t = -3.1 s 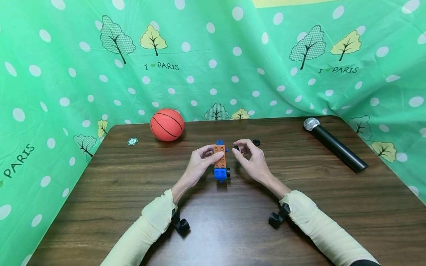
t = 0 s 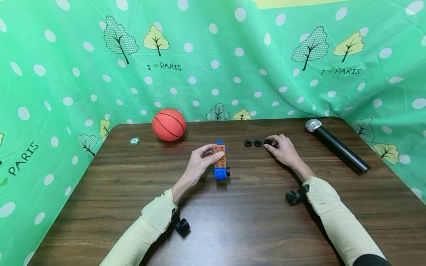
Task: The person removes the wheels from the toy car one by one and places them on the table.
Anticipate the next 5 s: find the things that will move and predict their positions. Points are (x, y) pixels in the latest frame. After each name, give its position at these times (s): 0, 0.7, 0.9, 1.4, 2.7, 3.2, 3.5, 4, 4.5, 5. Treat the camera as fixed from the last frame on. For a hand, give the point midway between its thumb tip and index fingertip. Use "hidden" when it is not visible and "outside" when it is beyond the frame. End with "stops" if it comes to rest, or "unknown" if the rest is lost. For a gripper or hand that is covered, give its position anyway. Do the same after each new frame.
orange and blue toy car: (220, 160) (220, 160) (221, 159) (222, 158) (223, 151) (222, 150) (222, 150) stops
black toy wheel: (228, 172) (228, 172) (229, 171) (230, 170) (232, 165) (231, 164) (231, 165) hidden hidden hidden
right hand: (273, 142) (275, 139) (273, 139) (245, 157) (239, 159) (237, 160) (235, 161) (236, 163) stops

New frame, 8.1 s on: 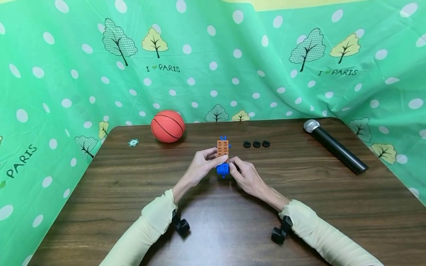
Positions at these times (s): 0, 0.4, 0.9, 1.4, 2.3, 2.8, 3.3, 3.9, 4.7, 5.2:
orange and blue toy car: (223, 154) (223, 155) (223, 155) (223, 154) (222, 154) (218, 152) (216, 151) stops
black toy wheel: hidden hidden hidden hidden hidden (230, 163) (240, 157) (251, 155) (269, 147) (274, 145)
left hand: (231, 153) (231, 154) (231, 154) (231, 153) (229, 153) (225, 150) (223, 149) stops
right hand: (236, 166) (236, 166) (235, 167) (235, 167) (235, 166) (235, 161) (244, 157) (256, 155) (274, 147) (279, 144)

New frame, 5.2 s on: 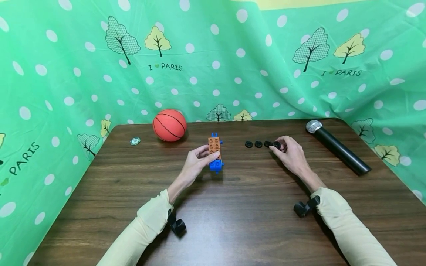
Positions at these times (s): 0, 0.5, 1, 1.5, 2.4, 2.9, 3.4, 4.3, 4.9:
orange and blue toy car: (214, 151) (215, 152) (215, 152) (215, 152) (214, 152) (215, 154) (219, 164) (231, 165) (229, 165)
left hand: (222, 150) (223, 150) (223, 151) (222, 151) (222, 151) (223, 152) (226, 161) (223, 164) (219, 168)
right hand: (282, 145) (284, 143) (285, 143) (284, 143) (284, 143) (285, 141) (254, 157) (251, 167) (249, 168)

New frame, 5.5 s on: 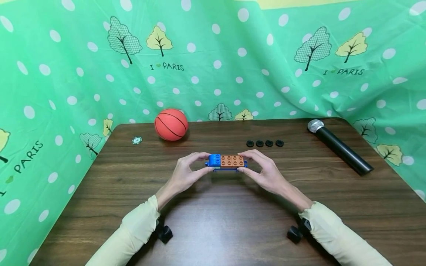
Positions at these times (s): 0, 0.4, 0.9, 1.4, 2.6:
orange and blue toy car: (226, 162) (223, 158) (221, 154) stops
left hand: (218, 164) (216, 160) (214, 155) stops
right hand: (246, 164) (242, 159) (238, 155) (236, 152) (235, 153)

